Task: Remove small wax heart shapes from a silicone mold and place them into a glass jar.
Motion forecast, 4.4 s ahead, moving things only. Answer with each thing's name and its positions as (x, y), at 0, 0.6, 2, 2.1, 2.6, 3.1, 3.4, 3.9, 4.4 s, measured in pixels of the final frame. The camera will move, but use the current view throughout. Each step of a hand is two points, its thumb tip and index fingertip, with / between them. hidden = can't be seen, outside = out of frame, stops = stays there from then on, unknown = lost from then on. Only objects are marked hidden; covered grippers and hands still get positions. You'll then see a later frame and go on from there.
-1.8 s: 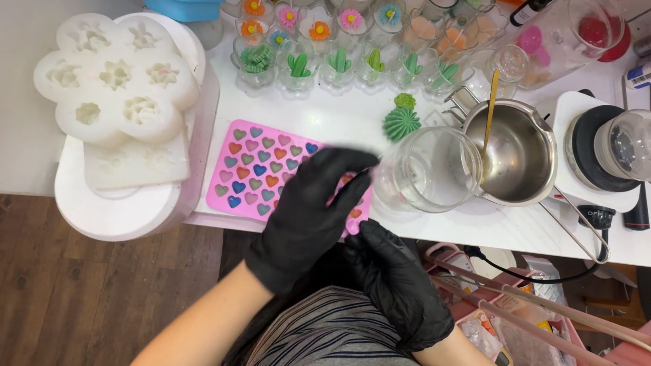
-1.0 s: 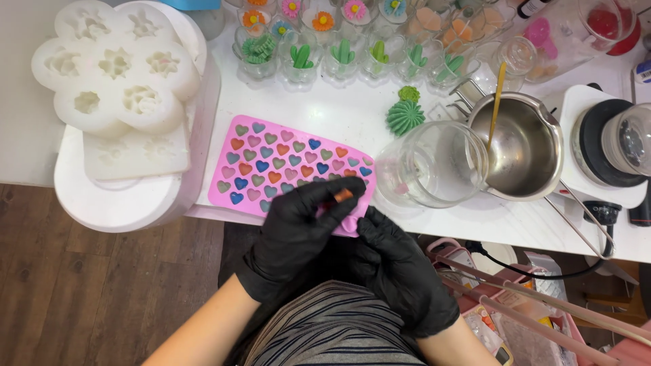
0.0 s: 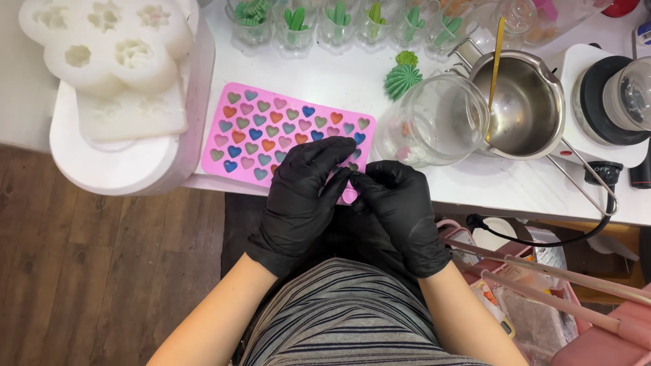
pink silicone heart mold: (288, 142) (287, 141) (309, 155) (314, 156) (320, 164) (308, 158) (306, 156) (309, 155) (317, 164)
clear glass jar: (435, 122) (435, 122) outside (359, 5) (359, 37) (365, 23) stops
left hand: (344, 175)/(351, 145) (352, 171)/(352, 140) (352, 82)/(316, 45) (353, 90)/(321, 52) (349, 108)/(335, 73) (377, 153)/(376, 124) (384, 155)/(376, 124) (376, 156)/(379, 132) (384, 30)/outside
right hand: (355, 180)/(358, 180) (358, 176)/(354, 161) (374, 164)/(367, 162) (378, 169)/(371, 166) (392, 179)/(388, 164) (391, 163)/(388, 154) (396, 161)/(395, 153) (391, 162)/(383, 142) (389, 155)/(383, 149)

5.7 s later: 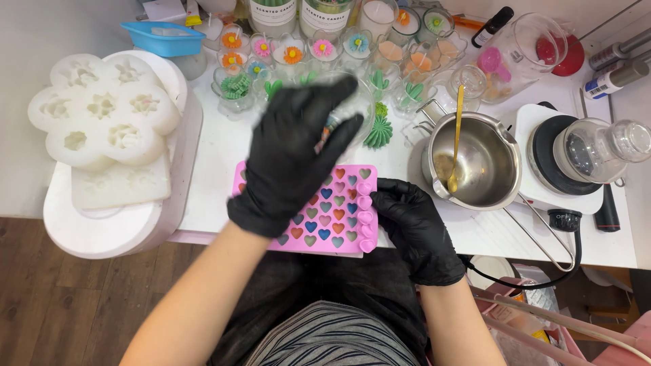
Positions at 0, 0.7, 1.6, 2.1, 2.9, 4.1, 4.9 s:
pink silicone heart mold: (310, 209) (298, 207) (297, 205) (299, 206) (300, 204) (316, 212) (309, 202)
blue wax heart: hidden hidden hidden hidden hidden (357, 214) (363, 190)
left hand: (356, 124)/(354, 84) (367, 192)/(364, 159) (359, 191)/(357, 164) (359, 200)/(355, 168) (368, 218)/(361, 180) (343, 131)/(334, 93) (370, 206)/(362, 176)
right hand: (376, 198)/(367, 183) (376, 208)/(372, 185) (374, 200)/(374, 189) (377, 194)/(369, 185) (377, 196)/(377, 187) (362, 221)/(374, 178) (381, 205)/(378, 178)

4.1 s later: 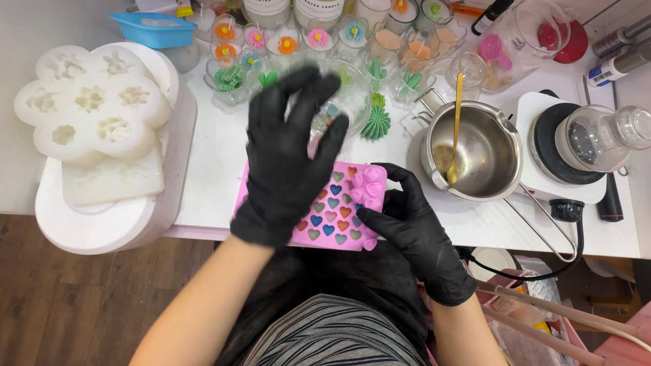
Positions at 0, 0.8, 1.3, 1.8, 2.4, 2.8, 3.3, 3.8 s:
pink silicone heart mold: (317, 205) (310, 196) (325, 200) (319, 196) (319, 206) (321, 193) (324, 193) (336, 198)
blue wax heart: (359, 207) (365, 183) hidden hidden hidden hidden hidden hidden
teal wax heart: hidden hidden (367, 217) (367, 212) (344, 106) hidden hidden hidden
green wax heart: hidden hidden (366, 232) hidden hidden hidden (371, 214) hidden
left hand: (344, 122)/(334, 82) (371, 199)/(363, 169) (344, 170)/(335, 139) (376, 232)/(364, 192) (358, 119)/(347, 79) (370, 229)/(363, 196) (377, 227)/(365, 194) (360, 116)/(346, 70)
right hand: (364, 215)/(376, 171) (383, 198)/(381, 171) (384, 209)/(382, 189) (385, 215)/(381, 187) (371, 225)/(375, 195) (383, 227)/(382, 205) (389, 208)/(387, 192) (386, 206)/(393, 195)

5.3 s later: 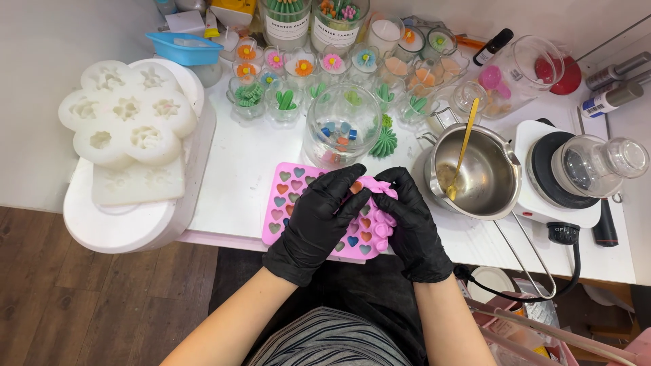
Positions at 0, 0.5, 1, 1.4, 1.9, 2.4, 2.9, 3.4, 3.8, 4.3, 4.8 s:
pink silicone heart mold: (328, 210) (332, 207) (338, 208) (337, 210) (335, 210) (335, 207) (344, 214) (336, 212) (346, 220) (340, 209) (342, 204)
green wax heart: hidden hidden hidden (374, 206) (370, 204) (361, 202) hidden hidden hidden hidden hidden
pink wax heart: hidden hidden hidden hidden hidden hidden hidden (368, 192) (360, 137) hidden hidden
left hand: (364, 199)/(358, 170) (356, 180)/(351, 156) (365, 194)/(363, 168) (378, 219)/(373, 193) (374, 220)/(373, 193) (369, 215)/(364, 192) (365, 160)/(361, 129) (378, 208)/(372, 181) (363, 147)/(361, 116) (375, 243)/(376, 218) (374, 229)/(377, 205)
right hand: (383, 199)/(380, 185) (383, 194)/(381, 169) (387, 194)/(387, 179) (392, 195)/(390, 182) (395, 194)/(388, 185) (391, 194)/(387, 187) (392, 195)/(386, 187) (394, 199)/(383, 187) (392, 199)/(387, 188) (379, 228)/(396, 182) (387, 215)/(396, 181)

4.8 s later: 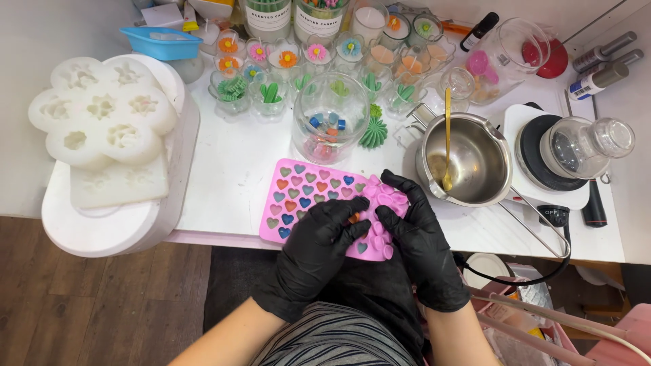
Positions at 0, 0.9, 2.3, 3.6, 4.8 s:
pink silicone heart mold: (332, 205) (331, 204) (339, 204) (345, 220) (338, 222)
teal wax heart: (362, 247) hidden (370, 230) hidden hidden
left hand: (365, 230)/(367, 205) (369, 246)/(367, 213) (373, 245)/(372, 214) (357, 209)/(355, 183) (348, 186)/(347, 153)
right hand: (378, 214)/(385, 178) (379, 236)/(397, 177) (381, 240)/(393, 177) (375, 217)/(387, 188) (371, 213)/(370, 193)

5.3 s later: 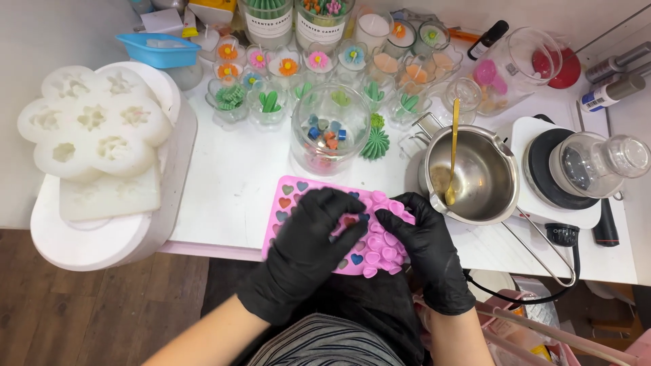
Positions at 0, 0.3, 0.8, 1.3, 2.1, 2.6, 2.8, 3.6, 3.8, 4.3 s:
pink silicone heart mold: (341, 226) (340, 224) (349, 229) (337, 219) (341, 222) (343, 226) (339, 217) (343, 221) (350, 222) (357, 226)
blue wax heart: hidden (362, 212) (357, 184) hidden hidden hidden hidden hidden hidden hidden
left hand: (361, 227)/(361, 207) (367, 225)/(364, 200) (361, 194)/(360, 165) (370, 239)/(366, 224) (356, 225)/(359, 198) (348, 164)/(343, 119) (361, 252)/(358, 224) (361, 253)/(366, 230) (356, 225)/(356, 193) (365, 224)/(360, 211)
right hand: (382, 217)/(385, 209) (386, 215)/(385, 207) (384, 214)/(382, 204) (379, 238)/(387, 212) (386, 221)/(380, 194) (391, 218)/(384, 203) (379, 242)/(386, 205) (389, 236)/(384, 197) (392, 237)/(393, 202) (390, 237)/(392, 201)

